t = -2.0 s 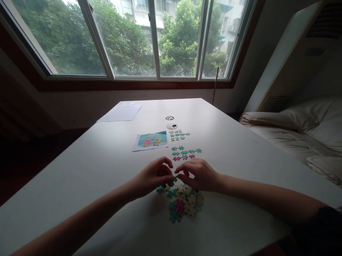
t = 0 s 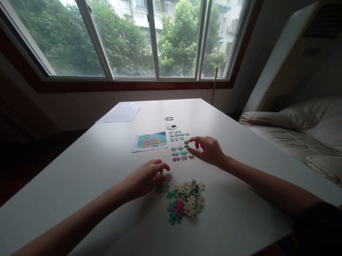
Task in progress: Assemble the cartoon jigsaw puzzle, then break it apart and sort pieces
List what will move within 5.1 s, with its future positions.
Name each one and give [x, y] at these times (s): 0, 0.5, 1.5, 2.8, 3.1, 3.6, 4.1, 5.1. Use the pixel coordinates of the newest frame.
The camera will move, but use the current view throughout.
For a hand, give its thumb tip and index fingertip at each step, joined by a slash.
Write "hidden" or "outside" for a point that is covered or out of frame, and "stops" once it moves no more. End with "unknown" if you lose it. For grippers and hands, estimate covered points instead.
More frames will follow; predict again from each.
green puzzle piece: [186, 144] [188, 137] [186, 139] stops
teal edge puzzle piece: [168, 177] hidden hidden [178, 159] [186, 147] [192, 138] stops
left hand: [164, 176]/[170, 175] [162, 174]/[166, 176] [162, 170]/[160, 174] [166, 163]/[166, 168] [164, 182]/[163, 183] [161, 191]/[162, 188] [160, 190]/[161, 188] [160, 188]/[160, 188]
right hand: [189, 149]/[190, 143] [190, 139]/[191, 136] [189, 144]/[187, 143] [185, 160]/[183, 160] [190, 150]/[189, 148] [197, 139]/[196, 138] [197, 139]/[197, 140] [195, 139]/[194, 137]

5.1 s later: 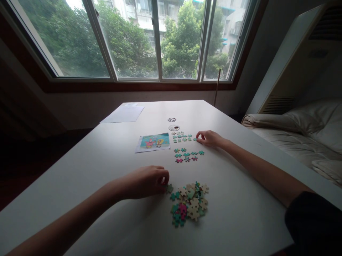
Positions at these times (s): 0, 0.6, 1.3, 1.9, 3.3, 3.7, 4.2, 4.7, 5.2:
pink and teal puzzle piece: hidden hidden hidden [162, 186] [192, 148] [195, 142] [203, 155] stops
pale green puzzle piece: [169, 188] [169, 188] [169, 188] [169, 188] [169, 188] [169, 188] [169, 188] [168, 183] [167, 179]
left hand: [165, 189]/[165, 189] [164, 189]/[165, 189] [158, 192]/[162, 189] [161, 186]/[161, 185] [170, 175]/[170, 175] [170, 189]/[173, 184] [170, 195]/[174, 191] [167, 189]/[170, 184] [166, 185]/[169, 183]
right hand: [198, 140]/[197, 139] [196, 139]/[194, 137] [196, 148]/[193, 146] [189, 176]/[185, 177] [198, 151]/[196, 150] [201, 146]/[199, 144] [203, 154]/[203, 155] [207, 157]/[207, 157] [204, 159]/[202, 158]

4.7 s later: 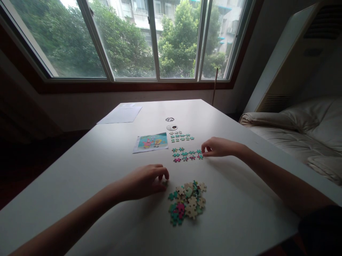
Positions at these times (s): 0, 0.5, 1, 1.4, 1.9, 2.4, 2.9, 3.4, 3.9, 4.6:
pale green puzzle piece: [165, 182] [165, 178] [165, 174] [165, 171] [174, 170] [175, 166] [177, 167] [186, 147] [186, 136] [184, 132]
left hand: [164, 188]/[168, 183] [163, 184]/[166, 182] [164, 182]/[165, 181] [164, 166]/[165, 171] [171, 167]/[172, 170] [173, 169]/[174, 168] [175, 171]/[173, 171] [169, 172]/[171, 173] [170, 176]/[173, 179] [168, 175]/[170, 177]
right hand: [204, 155]/[204, 155] [201, 158]/[199, 156] [197, 159]/[195, 159] [188, 173]/[186, 173] [177, 173]/[176, 175] [180, 168]/[178, 166] [181, 168]/[180, 168] [191, 150]/[189, 149] [191, 138]/[190, 137] [186, 132]/[187, 131]

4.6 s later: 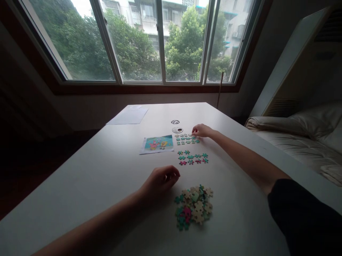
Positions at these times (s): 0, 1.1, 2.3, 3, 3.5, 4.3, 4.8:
dark green patterned puzzle piece: hidden [202, 188] [184, 174] [197, 145] [199, 142] [196, 151] [196, 151]
left hand: [176, 177]/[178, 179] [179, 177]/[181, 179] [182, 175]/[179, 181] stops
right hand: [192, 135]/[193, 134] [206, 194]/[201, 184] [191, 174]/[190, 172] [204, 148]/[201, 147] [205, 143]/[203, 142] [199, 149]/[198, 149] [199, 148]/[199, 148]

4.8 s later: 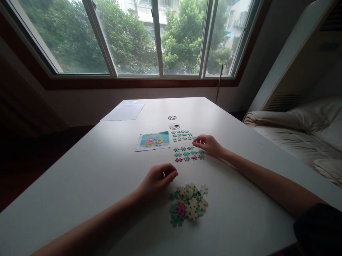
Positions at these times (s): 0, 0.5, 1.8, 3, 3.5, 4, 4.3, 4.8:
teal puzzle piece with beige back: [204, 189] [204, 187] [185, 180] [201, 146] [200, 151] stops
left hand: [176, 173]/[175, 178] [177, 175]/[175, 179] [180, 181]/[180, 183] [179, 179]/[177, 182] stops
right hand: [194, 146]/[194, 146] [207, 193]/[203, 183] [191, 180]/[190, 178] [205, 147]/[203, 146] [202, 150]/[202, 149] [203, 150]/[200, 150] [204, 150]/[200, 150] [201, 166]/[198, 165]

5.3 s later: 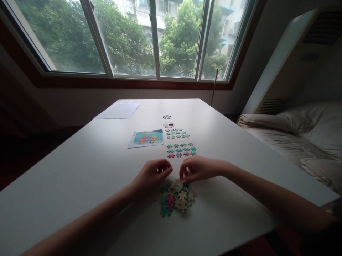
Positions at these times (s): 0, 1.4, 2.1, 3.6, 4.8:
multicolored puzzle piece: [183, 181] [176, 167] [190, 146] [195, 145] [195, 144]
right hand: [186, 185]/[182, 181] [184, 168]/[182, 166] [196, 149]/[194, 148] [199, 144]/[197, 144] [184, 178]/[183, 176]

